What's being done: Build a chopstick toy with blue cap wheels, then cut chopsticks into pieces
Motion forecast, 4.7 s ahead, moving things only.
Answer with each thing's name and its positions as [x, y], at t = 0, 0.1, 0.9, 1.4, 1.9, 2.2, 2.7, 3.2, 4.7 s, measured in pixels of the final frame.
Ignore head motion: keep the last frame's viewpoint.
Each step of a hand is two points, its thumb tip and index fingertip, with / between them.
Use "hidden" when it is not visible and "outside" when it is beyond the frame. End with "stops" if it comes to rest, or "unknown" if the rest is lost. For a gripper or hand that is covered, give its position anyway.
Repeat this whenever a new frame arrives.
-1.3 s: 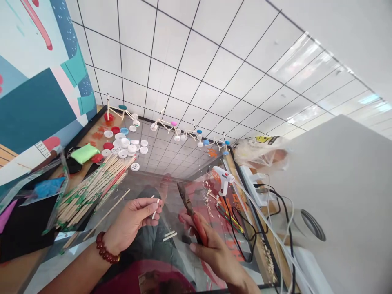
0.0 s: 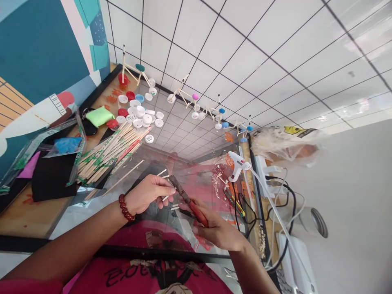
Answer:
red-handled pliers: [189, 202] [189, 203] [194, 208] [190, 202] [201, 190] [215, 195] [202, 202] [212, 200] [198, 219]
short chopstick piece: [168, 195] [168, 197] [177, 205] [175, 205] [173, 199] [176, 194] [176, 190] [180, 195] [186, 201]
left hand: [181, 192]/[174, 197] [180, 193]/[174, 198] [185, 203]/[178, 212] [180, 194]/[174, 209] [184, 194]/[182, 202] [184, 194]/[183, 189] [181, 193]/[178, 189] [186, 196]/[182, 198] [182, 201]/[187, 204]
right hand: [192, 231]/[180, 206] [193, 231]/[180, 208] [195, 224]/[189, 201] [196, 213]/[192, 206] [205, 198]/[207, 187] [210, 212]/[215, 207] [202, 220]/[200, 220] [210, 205]/[207, 207] [203, 265]/[188, 238]

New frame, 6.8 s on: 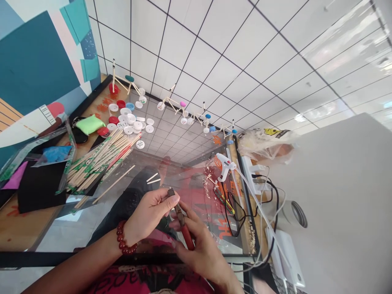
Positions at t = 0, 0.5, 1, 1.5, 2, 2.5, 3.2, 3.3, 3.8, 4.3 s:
red-handled pliers: [181, 220] [179, 231] [182, 223] [184, 216] stops
left hand: [180, 194]/[177, 206] [175, 203]/[174, 215] [167, 197]/[169, 201] [171, 201]/[171, 207] [170, 198]/[171, 200] [171, 201]/[173, 201] [171, 200]/[174, 203] [171, 201]/[174, 204] [171, 197]/[172, 200] [171, 199]/[172, 204]
right hand: [177, 246]/[169, 229] [183, 268]/[171, 262] unknown

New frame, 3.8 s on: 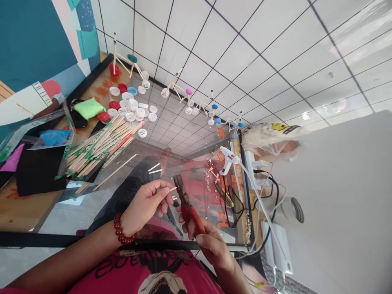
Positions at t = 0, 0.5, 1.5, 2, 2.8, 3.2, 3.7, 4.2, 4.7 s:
red-handled pliers: [187, 206] [185, 208] [183, 207] [181, 211] [182, 213] [184, 209] stops
short chopstick piece: [173, 189] [172, 192] [171, 194] [172, 184] hidden hidden [168, 199] [172, 196] [173, 195]
left hand: [173, 187]/[174, 190] [173, 189]/[173, 193] [173, 191]/[174, 196] [176, 187]/[175, 190] [169, 202]/[175, 213] [173, 199]/[171, 212] [177, 195]/[173, 204] [175, 197]/[169, 209] [175, 195]/[168, 210]
right hand: [197, 242]/[190, 239] [194, 245]/[188, 242] [192, 243]/[184, 242] [185, 245]/[184, 225] [187, 228]/[190, 201] [188, 223]/[184, 207] [189, 229]/[179, 208] [194, 246]/[181, 205] [190, 232]/[179, 213]

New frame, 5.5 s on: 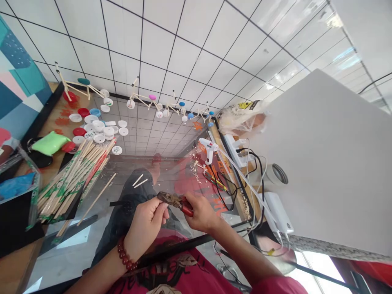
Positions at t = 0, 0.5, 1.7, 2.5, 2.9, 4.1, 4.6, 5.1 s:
red-handled pliers: [179, 203] [192, 186] [195, 188] [182, 204] [180, 208] [173, 187] [169, 200] [168, 204]
short chopstick piece: [161, 201] [161, 199] [140, 195] [140, 195] [141, 193] hidden hidden hidden
short chopstick piece: [141, 183] [141, 183] [141, 183] [120, 187] hidden [158, 195] [152, 193] [152, 196]
left hand: [167, 202]/[166, 218] [165, 199]/[167, 197] [130, 182]/[134, 183] [125, 189]/[126, 184] [139, 194]/[138, 196] [157, 193]/[159, 204] [151, 191]/[152, 200] [153, 193]/[153, 201]
right hand: [186, 210]/[184, 207] [190, 195]/[200, 185] [193, 196]/[201, 188] [185, 221]/[183, 226] [183, 233]/[178, 232] [168, 204]/[163, 203] [173, 224]/[162, 213] [174, 228]/[160, 214]

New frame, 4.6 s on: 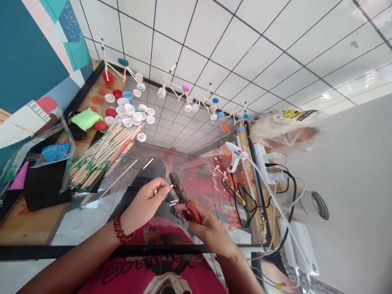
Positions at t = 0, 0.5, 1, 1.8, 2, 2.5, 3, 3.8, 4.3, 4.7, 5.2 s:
red-handled pliers: [184, 198] [183, 203] [183, 203] [182, 205] [184, 203] [187, 207] [187, 208] [192, 211] [189, 207] [189, 203] [210, 188]
short chopstick piece: [169, 188] [169, 191] [168, 191] [168, 193] [170, 192] [172, 198] [176, 199] hidden hidden hidden [168, 182]
left hand: [170, 185]/[168, 195] [172, 188]/[169, 196] [172, 189]/[168, 197] [172, 190]/[166, 200] [172, 189]/[169, 197] [173, 187]/[174, 201] [179, 195]/[176, 207] [180, 201]/[178, 215] [181, 199]/[186, 205] [185, 194]/[180, 204] [170, 186]/[175, 184]
right hand: [185, 224]/[176, 210] [185, 229]/[174, 211] [183, 221]/[178, 219] [183, 225]/[177, 220] [186, 219]/[181, 221] [189, 228]/[180, 209] [194, 234]/[181, 200] [193, 224]/[189, 218] [195, 223]/[194, 219] [195, 215]/[192, 209] [206, 204]/[206, 196]

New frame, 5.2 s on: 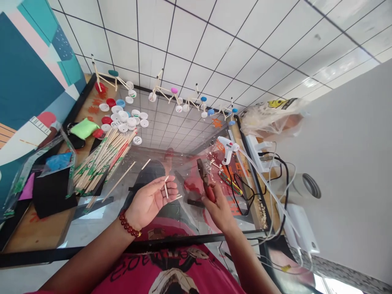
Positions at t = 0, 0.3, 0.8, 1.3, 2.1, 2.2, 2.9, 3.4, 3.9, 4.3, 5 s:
red-handled pliers: [206, 181] [198, 176] [197, 171] [187, 178] [184, 181] [185, 180] [188, 181] [189, 178] [184, 181] [193, 181] [204, 180]
short chopstick piece: [166, 190] [167, 196] [180, 199] [170, 202] [170, 195] [171, 194] [173, 197] [172, 195] [173, 193] [158, 176] [154, 178]
short chopstick piece: [166, 179] [171, 183] [170, 197] [168, 193] [168, 193] [168, 193] [170, 196] [169, 194] [172, 193] [163, 182] [151, 166]
left hand: [168, 182]/[173, 179] [170, 186]/[176, 184] [174, 195]/[179, 186] [174, 193]/[175, 183] [172, 194]/[176, 187] [173, 194]/[175, 187] [177, 197]/[177, 193] [178, 194]/[177, 193] [182, 195]/[179, 193] [155, 177]/[160, 180] [148, 160]/[148, 162]
right hand: [204, 196]/[204, 189] [188, 189]/[193, 183] [182, 192]/[189, 181] [177, 198]/[185, 183] [174, 202]/[183, 186] [175, 200]/[184, 185] [176, 199]/[185, 186] [176, 200]/[185, 186] [170, 203]/[182, 186] [180, 195]/[189, 186] [192, 194]/[197, 190]

